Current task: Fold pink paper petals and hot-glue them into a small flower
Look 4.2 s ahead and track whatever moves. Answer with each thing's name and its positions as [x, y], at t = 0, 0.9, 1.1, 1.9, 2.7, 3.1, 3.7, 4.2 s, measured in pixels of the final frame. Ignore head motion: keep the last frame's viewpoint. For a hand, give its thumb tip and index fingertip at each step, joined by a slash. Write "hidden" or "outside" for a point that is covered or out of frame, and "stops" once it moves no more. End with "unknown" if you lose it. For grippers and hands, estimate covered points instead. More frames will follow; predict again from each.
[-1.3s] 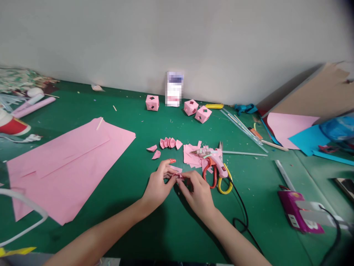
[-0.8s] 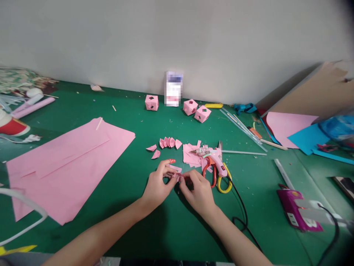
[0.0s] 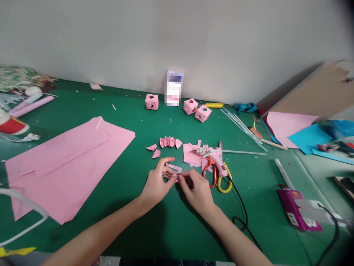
pink paper petal: [178, 177] [173, 171] [171, 168] [164, 161] [166, 162] [166, 163] stops
pink hot glue gun: [212, 154] [212, 154] [212, 154] [215, 151] [207, 165] [205, 167] [201, 167] [200, 167]
left hand: [176, 174]/[173, 160] [174, 167]/[168, 158] [171, 165]/[167, 158] [164, 159]/[161, 153] [163, 161]/[160, 152] [164, 163]/[162, 153] stops
right hand: [181, 177]/[181, 180] [207, 162]/[209, 165] [212, 160]/[224, 160] [207, 160]/[218, 159] [199, 169]/[205, 178] [198, 171]/[203, 177] [197, 171]/[199, 173] [197, 171]/[197, 168]

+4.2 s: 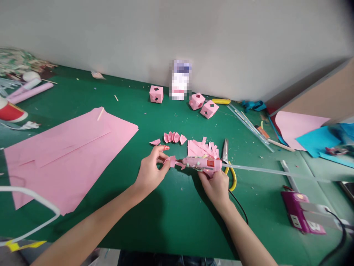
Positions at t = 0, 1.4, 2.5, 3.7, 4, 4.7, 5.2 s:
pink paper petal: [172, 161] [173, 163] [173, 163] [173, 164] [177, 168] [182, 175] [180, 175]
pink hot glue gun: [206, 165] [207, 166] [207, 167] [218, 155] [220, 152] stops
left hand: [169, 160]/[168, 150] [170, 161]/[169, 152] [170, 161]/[169, 151] [173, 162]/[170, 153] [176, 165]/[173, 155] [178, 170]/[177, 160] [178, 172]/[179, 162]
right hand: [202, 169]/[202, 166] [203, 170]/[204, 162] [202, 169]/[205, 162] [210, 161]/[217, 163] [216, 157]/[227, 156] [188, 173]/[182, 175] [182, 177]/[180, 176]

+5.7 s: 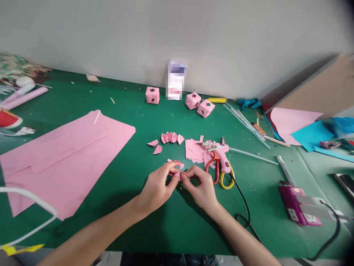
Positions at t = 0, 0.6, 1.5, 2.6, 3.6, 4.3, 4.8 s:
pink paper petal: [179, 176] [176, 170] [181, 172] [189, 171] [184, 180] [182, 177] [182, 175]
left hand: [177, 174]/[179, 166] [173, 168]/[172, 159] [182, 170]/[178, 157] [182, 176]/[181, 159] [183, 180]/[182, 164] [182, 176]/[182, 163] [180, 172]/[181, 162]
right hand: [182, 175]/[183, 180] [193, 165]/[190, 181] [192, 168]/[185, 179] [196, 168]/[190, 174] [185, 185]/[187, 185] [187, 178]/[184, 183] [186, 179]/[184, 181]

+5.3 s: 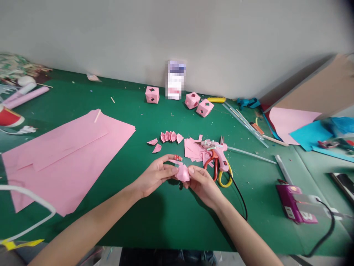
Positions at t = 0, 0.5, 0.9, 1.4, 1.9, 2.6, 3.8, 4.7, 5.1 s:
pink paper petal: [183, 174] [186, 171] [183, 169] [183, 176] [182, 177] [176, 172] stops
left hand: [180, 168]/[180, 159] [182, 173]/[180, 160] [180, 170]/[174, 155] [182, 177]/[177, 159] [182, 178]/[177, 157] [179, 174]/[179, 160] [181, 168]/[177, 162] stops
right hand: [188, 170]/[188, 178] [190, 169]/[188, 175] [187, 171]/[185, 171] [186, 176]/[185, 177] [185, 176]/[185, 177] [185, 179]/[174, 178] [181, 172]/[182, 168] [182, 170]/[182, 175] [182, 171]/[182, 174]

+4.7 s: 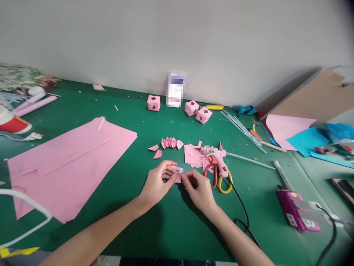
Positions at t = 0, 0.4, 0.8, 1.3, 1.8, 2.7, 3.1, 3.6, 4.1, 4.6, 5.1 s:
pink paper petal: [178, 178] [178, 178] [178, 179] [178, 179] [178, 180] [172, 169] stops
pink hot glue gun: [216, 154] [216, 154] [216, 154] [216, 154] [216, 154] [216, 154] [217, 155] [206, 160] [200, 162] stops
left hand: [178, 174]/[176, 166] [178, 173]/[176, 166] [178, 175]/[176, 166] [178, 177]/[177, 167] [178, 177]/[177, 167] [171, 166]/[168, 156] [171, 166]/[169, 158] [170, 164]/[167, 155] stops
right hand: [182, 176]/[182, 181] [182, 177]/[182, 180] [180, 178]/[179, 179] [180, 178]/[181, 183] [181, 179]/[181, 183] [218, 158]/[224, 157] [211, 160]/[221, 161] [199, 168]/[209, 168] [199, 170]/[203, 173] [198, 169]/[203, 171] [196, 170]/[202, 172]

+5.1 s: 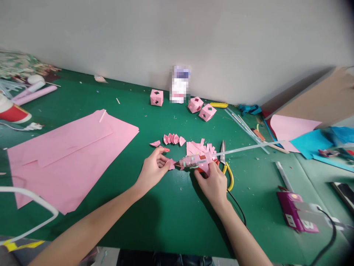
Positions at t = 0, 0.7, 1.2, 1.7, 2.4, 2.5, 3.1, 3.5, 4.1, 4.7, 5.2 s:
pink paper petal: [171, 164] [172, 165] [171, 165] [172, 165] [172, 165] [172, 165] [172, 166] [173, 166] [178, 173] [179, 177] [180, 177]
pink hot glue gun: [201, 160] [205, 159] [201, 160] [203, 158] [202, 159] [205, 158] [201, 160] [226, 151] stops
left hand: [172, 161]/[169, 152] [172, 162]/[169, 152] [172, 161]/[169, 152] [173, 162]/[168, 150] [173, 163]/[169, 151] [173, 163]/[169, 150] [173, 162]/[169, 152] [174, 164]/[169, 152] [179, 170]/[175, 156] [179, 173]/[178, 159] [180, 175]/[180, 161]
right hand: [198, 168]/[204, 170] [201, 167]/[206, 169] [198, 168]/[204, 169] [200, 166]/[205, 168] [201, 166]/[205, 168] [202, 165]/[207, 168] [198, 167]/[203, 167] [217, 158]/[224, 161] [190, 168]/[187, 169] [181, 177]/[179, 176] [182, 177]/[183, 180]

